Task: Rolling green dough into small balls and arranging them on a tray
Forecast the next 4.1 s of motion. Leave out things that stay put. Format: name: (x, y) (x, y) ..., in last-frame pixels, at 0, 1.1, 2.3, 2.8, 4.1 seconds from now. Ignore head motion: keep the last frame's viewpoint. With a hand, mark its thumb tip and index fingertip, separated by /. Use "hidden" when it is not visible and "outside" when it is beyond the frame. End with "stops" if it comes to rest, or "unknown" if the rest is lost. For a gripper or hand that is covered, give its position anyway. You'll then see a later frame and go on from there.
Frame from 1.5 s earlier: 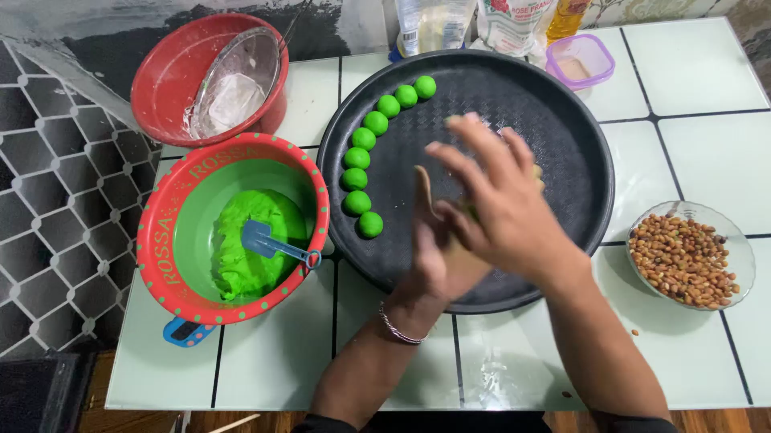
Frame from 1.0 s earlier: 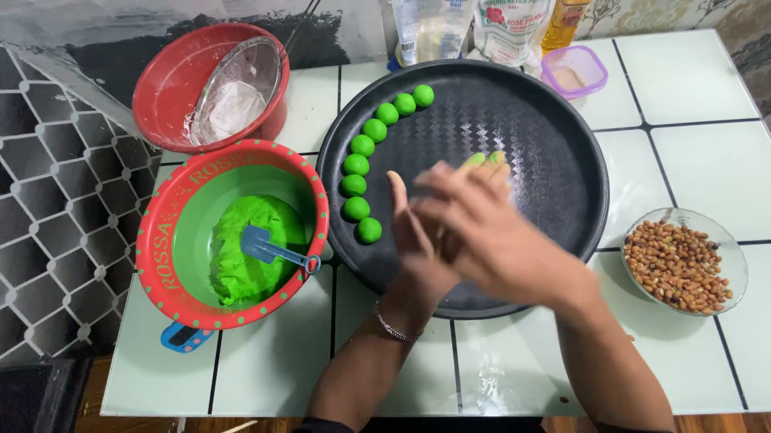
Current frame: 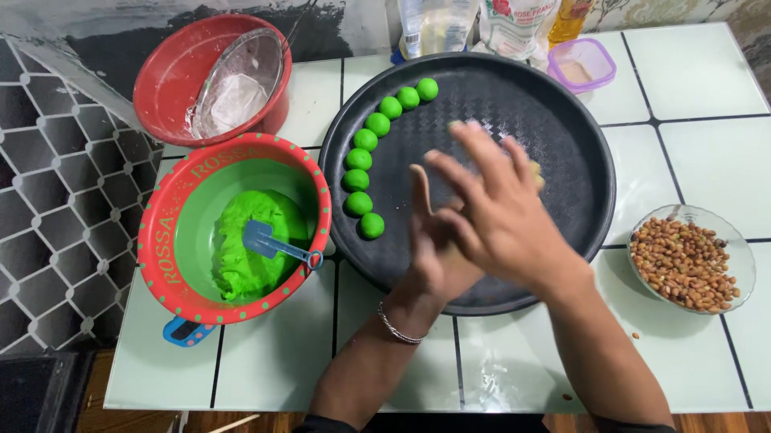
left hand: (418, 169)/(490, 141) (420, 177)/(508, 166) (447, 164)/(500, 145) (407, 164)/(485, 164) (441, 185)/(504, 151)
right hand: (441, 211)/(432, 159) (430, 247)/(412, 189) (445, 215)/(441, 159) (469, 213)/(442, 168) (432, 270)/(389, 236)

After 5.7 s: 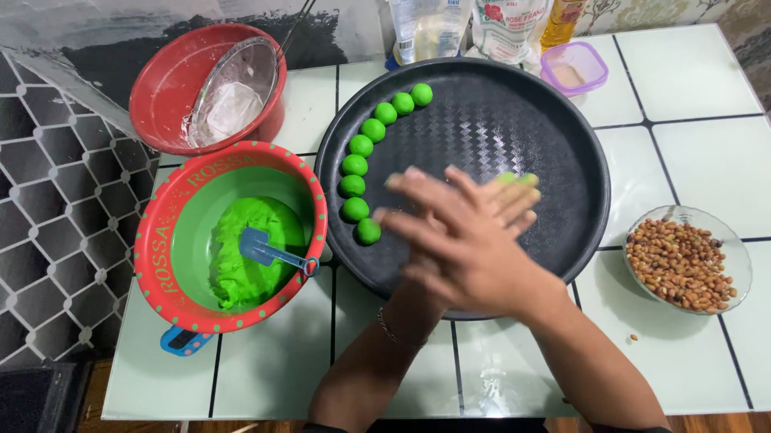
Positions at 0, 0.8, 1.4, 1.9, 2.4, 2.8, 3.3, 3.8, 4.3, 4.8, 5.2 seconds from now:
small piece of green dough: hidden hidden (451, 235) hidden hidden hidden (475, 211) (448, 233) hidden hidden hidden
left hand: (408, 178)/(497, 166) (459, 194)/(502, 167) (394, 174)/(476, 159) (394, 183)/(484, 155) (392, 177)/(482, 161) (479, 207)/(514, 183) (419, 174)/(509, 159) (399, 174)/(482, 173) (412, 175)/(497, 169) (393, 177)/(479, 155) (419, 181)/(471, 157)
right hand: (415, 261)/(383, 217) (421, 246)/(406, 222) (451, 223)/(425, 191) (410, 273)/(383, 244) (409, 260)/(394, 218) (412, 256)/(397, 211) (447, 207)/(440, 157) (448, 227)/(426, 185) (420, 269)/(392, 253) (418, 260)/(392, 228) (417, 244)/(392, 217)

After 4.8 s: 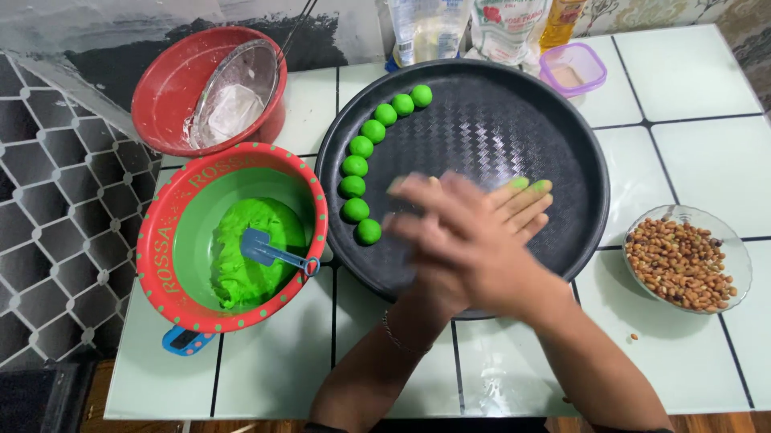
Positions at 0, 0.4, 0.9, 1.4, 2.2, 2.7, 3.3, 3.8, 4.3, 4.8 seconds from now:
left hand: (393, 178)/(479, 156) (420, 182)/(472, 158) (423, 180)/(470, 162) (389, 180)/(488, 159) (405, 180)/(500, 161) (419, 181)/(506, 170) (394, 170)/(497, 161) (418, 178)/(508, 169) (433, 191)/(503, 170) (416, 181)/(498, 168)
right hand: (419, 260)/(393, 228) (418, 244)/(393, 218) (451, 226)/(421, 176) (433, 252)/(405, 210) (412, 281)/(388, 249) (416, 299)/(383, 271) (434, 229)/(418, 194) (427, 270)/(391, 242) (422, 266)/(380, 244) (451, 231)/(421, 173)

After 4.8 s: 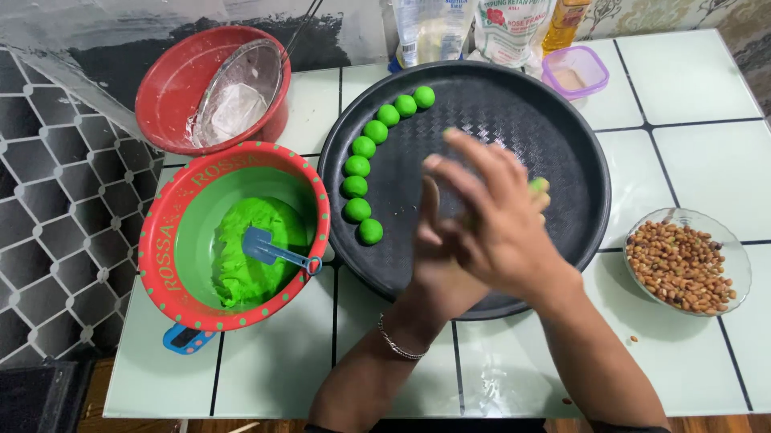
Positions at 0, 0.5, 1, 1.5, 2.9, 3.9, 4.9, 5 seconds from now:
left hand: (422, 182)/(504, 170) (387, 175)/(483, 152) (403, 184)/(488, 160) (444, 193)/(490, 178) (401, 175)/(484, 156) (417, 187)/(448, 157) (421, 193)/(484, 171) (434, 213)/(442, 165)
right hand: (456, 233)/(428, 175) (452, 244)/(430, 190) (434, 281)/(391, 241) (422, 255)/(397, 214) (451, 223)/(430, 183) (424, 246)/(399, 213) (457, 238)/(432, 196) (436, 265)/(397, 225)

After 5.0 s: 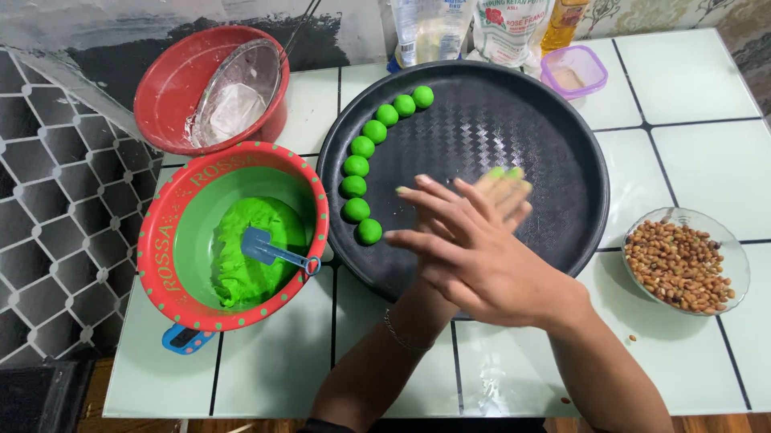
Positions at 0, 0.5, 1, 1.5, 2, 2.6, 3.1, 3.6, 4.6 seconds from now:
small piece of green dough: hidden hidden (466, 226) hidden hidden hidden (452, 253) hidden hidden
left hand: (435, 211)/(443, 162) (414, 174)/(495, 164) (398, 173)/(471, 168) (394, 178)/(482, 150) (438, 182)/(469, 180) (435, 171)/(455, 160) (401, 198)/(465, 207) (420, 283)/(412, 240) (398, 260)/(395, 203)
right hand: (436, 263)/(398, 222) (446, 225)/(422, 183) (473, 198)/(449, 165) (438, 264)/(405, 237) (436, 230)/(409, 192) (429, 230)/(413, 190) (448, 269)/(426, 222) (433, 265)/(416, 227) (429, 223)/(413, 176)

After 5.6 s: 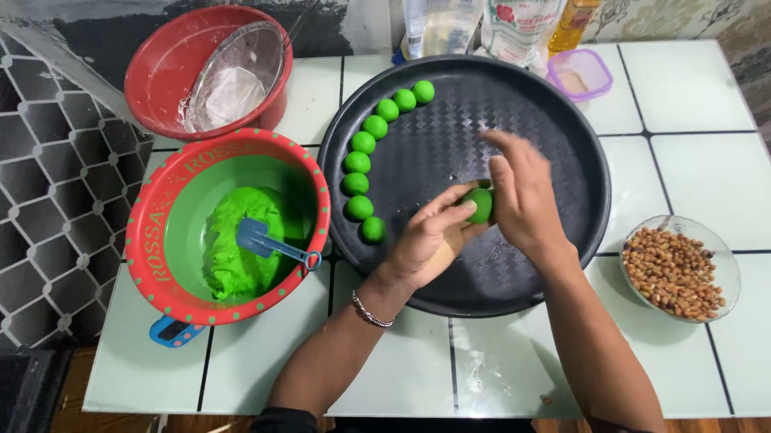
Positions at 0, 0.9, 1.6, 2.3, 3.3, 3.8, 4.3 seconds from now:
small piece of green dough: (478, 204) (457, 192) (461, 195) (472, 201) (464, 213) (476, 208) (474, 220)
left hand: (469, 199)/(479, 184) (458, 192)/(458, 177) (454, 187)/(452, 177) (467, 201)/(471, 198) (449, 185)/(460, 195) (465, 192)/(469, 191) (470, 202)/(474, 201)
right hand: (490, 163)/(480, 134) (465, 206)/(468, 185) (463, 206)/(472, 220) (479, 188)/(490, 228) (471, 197)/(476, 239) (478, 184)/(477, 232) (481, 189)/(486, 233)

